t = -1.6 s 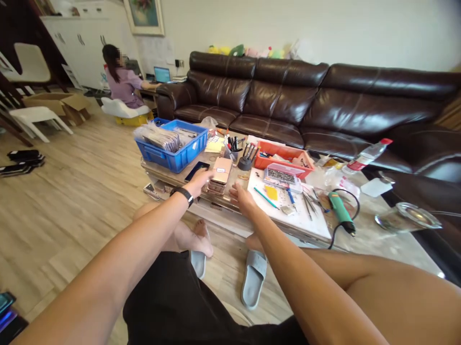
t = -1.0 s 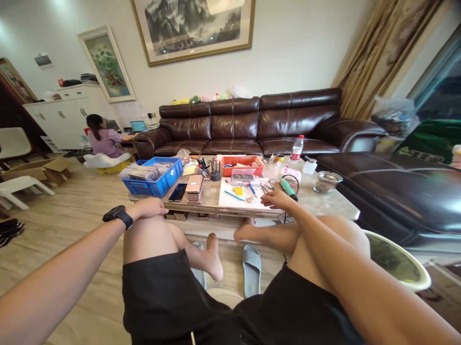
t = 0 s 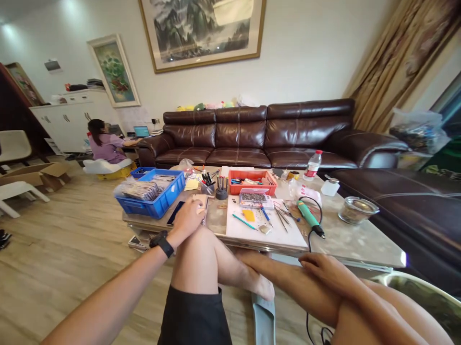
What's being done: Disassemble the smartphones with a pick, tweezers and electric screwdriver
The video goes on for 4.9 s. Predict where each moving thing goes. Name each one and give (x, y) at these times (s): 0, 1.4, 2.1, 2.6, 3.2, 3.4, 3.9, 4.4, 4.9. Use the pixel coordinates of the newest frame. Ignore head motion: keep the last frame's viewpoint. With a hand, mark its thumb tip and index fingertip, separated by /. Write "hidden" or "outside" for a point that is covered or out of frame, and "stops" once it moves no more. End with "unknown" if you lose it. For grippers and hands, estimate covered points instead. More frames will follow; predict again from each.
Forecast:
rose gold smartphone with sticker: (200, 201) (204, 204) (201, 202) (201, 203) (204, 202) (206, 201) (206, 203) (205, 202) (210, 200)
stack of smartphones: (200, 210) (206, 213) (204, 211) (202, 212) (204, 211) (207, 210) (208, 213) (204, 214) (216, 203)
left hand: (207, 211)/(204, 204) (199, 221)/(189, 201) (199, 216)/(198, 204) (186, 215)/(188, 206) (199, 215)/(193, 199) (199, 215)/(198, 198) (200, 213)/(199, 199) (201, 211)/(195, 202) (209, 212)/(202, 198)
right hand: (298, 256)/(295, 257) (218, 201)/(214, 206) (208, 203)/(207, 195) (208, 203)/(208, 195) (209, 201)/(208, 195) (215, 198)/(215, 192) (224, 212)/(223, 209) (215, 205)/(217, 202) (223, 207)/(215, 209)

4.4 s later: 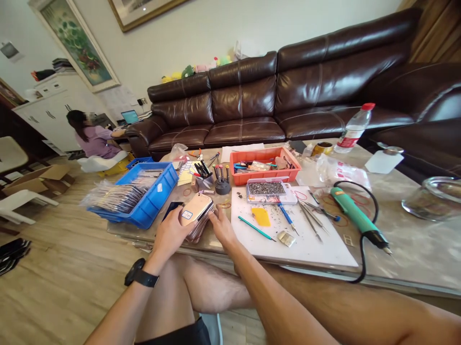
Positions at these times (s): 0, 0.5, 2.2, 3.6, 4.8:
rose gold smartphone with sticker: (195, 209) (195, 215) (271, 304) (275, 304) (272, 313)
stack of smartphones: (197, 224) (206, 217) stops
left hand: (192, 220)/(185, 207) (199, 228)/(186, 210) (277, 303)/(269, 310) (266, 290)/(265, 291) (264, 294)/(273, 291)
right hand: (210, 210)/(214, 201) (216, 225)/(207, 222) (282, 284)/(271, 300) (288, 284)/(285, 291) (280, 301)/(275, 300)

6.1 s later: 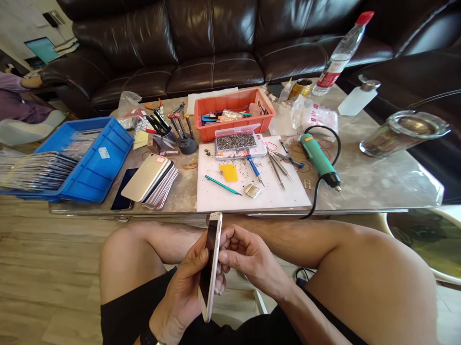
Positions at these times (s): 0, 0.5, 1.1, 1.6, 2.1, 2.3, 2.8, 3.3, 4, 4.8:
rose gold smartphone with sticker: (210, 265) (209, 270) (210, 280) (213, 265) (213, 279) (223, 292) (251, 316) (256, 315) (246, 315) (234, 299)
teal pen-shaped pick tool: (223, 185) (223, 185) (223, 185) (223, 185) (225, 175) (291, 225) (330, 315) (352, 342) outside outside
left hand: (212, 251)/(222, 237) (210, 254)/(217, 242) (212, 261)/(223, 249) (223, 253)/(214, 228) (228, 271)/(217, 237) (238, 288)/(222, 255) (276, 322)/(249, 283) (287, 324)/(255, 284) (277, 316)/(240, 280) (268, 318)/(233, 279)
right hand: (217, 257)/(221, 249) (215, 265)/(219, 256) (216, 274)/(220, 261) (231, 212)/(229, 211) (235, 191)/(233, 190) (253, 225)/(257, 227) (278, 301)/(279, 293) (272, 310)/(281, 298) (270, 309)/(270, 300) (261, 316)/(263, 302)

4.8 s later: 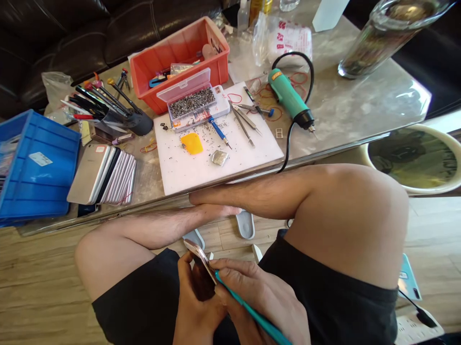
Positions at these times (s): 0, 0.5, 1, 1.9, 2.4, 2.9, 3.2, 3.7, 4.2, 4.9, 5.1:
rose gold smartphone with sticker: (204, 273) (219, 285) (220, 286) (211, 272) (208, 267) (199, 257) (192, 239) (185, 218) (184, 203) (179, 203) (177, 212)
teal pen-shaped pick tool: (254, 313) (273, 254) (263, 249) (289, 302) (282, 298) (251, 301) (233, 289) (223, 243) (207, 237) (228, 162) (216, 157)
small SIM card tray: hidden hidden hidden hidden hidden hidden hidden hidden hidden (195, 159) (184, 157)
left hand: (234, 283)/(207, 252) (236, 288)/(222, 255) (234, 284)/(223, 251) unknown
right hand: (217, 289)/(213, 278) (234, 261)/(232, 259) (232, 257)/(228, 255) (227, 273)/(223, 262) (225, 266)/(220, 256) (219, 255)/(208, 249) (214, 241)/(201, 234) (207, 213)/(192, 199) (205, 201)/(188, 192) (207, 156)/(212, 157) (193, 152)/(199, 153)

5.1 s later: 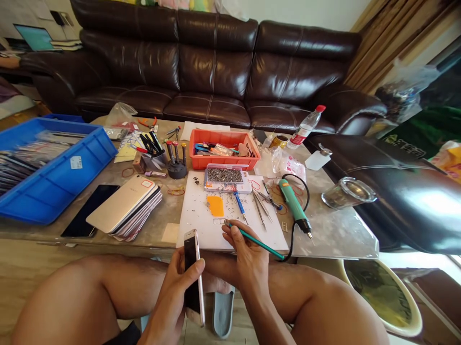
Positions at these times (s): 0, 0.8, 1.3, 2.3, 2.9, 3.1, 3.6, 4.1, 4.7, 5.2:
rose gold smartphone with sticker: (194, 276) (186, 311) outside outside outside outside outside outside outside outside
teal pen-shaped pick tool: (258, 241) (246, 242) (231, 217) (224, 215) stops
left hand: (204, 255)/(196, 246) (192, 292)/(193, 282) (183, 320)/(193, 288) outside outside/(210, 336) outside/(212, 338) outside/(211, 337) (213, 333)/(213, 294) (213, 298)/(218, 291) (202, 287)/(215, 293)
right hand: (233, 224)/(230, 222) (226, 232)/(222, 228) (225, 223)/(228, 236) (224, 224)/(226, 226) (223, 225)/(226, 226) (223, 224)/(225, 227) (224, 224)/(225, 230) (224, 224)/(225, 234) stops

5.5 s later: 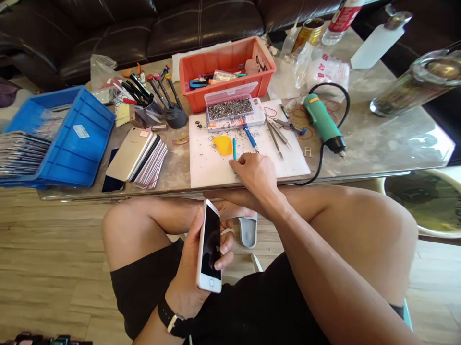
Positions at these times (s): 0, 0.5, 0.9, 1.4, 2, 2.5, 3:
rose gold smartphone with sticker: (210, 246) (209, 248) (204, 247) (205, 247) (236, 270) (238, 257) (239, 256)
left hand: (203, 207)/(222, 219) (203, 209)/(220, 217) (197, 217)/(215, 225) (200, 216)/(218, 223) (235, 254)/(242, 241) (238, 260)/(245, 252) (253, 276)/(251, 275)

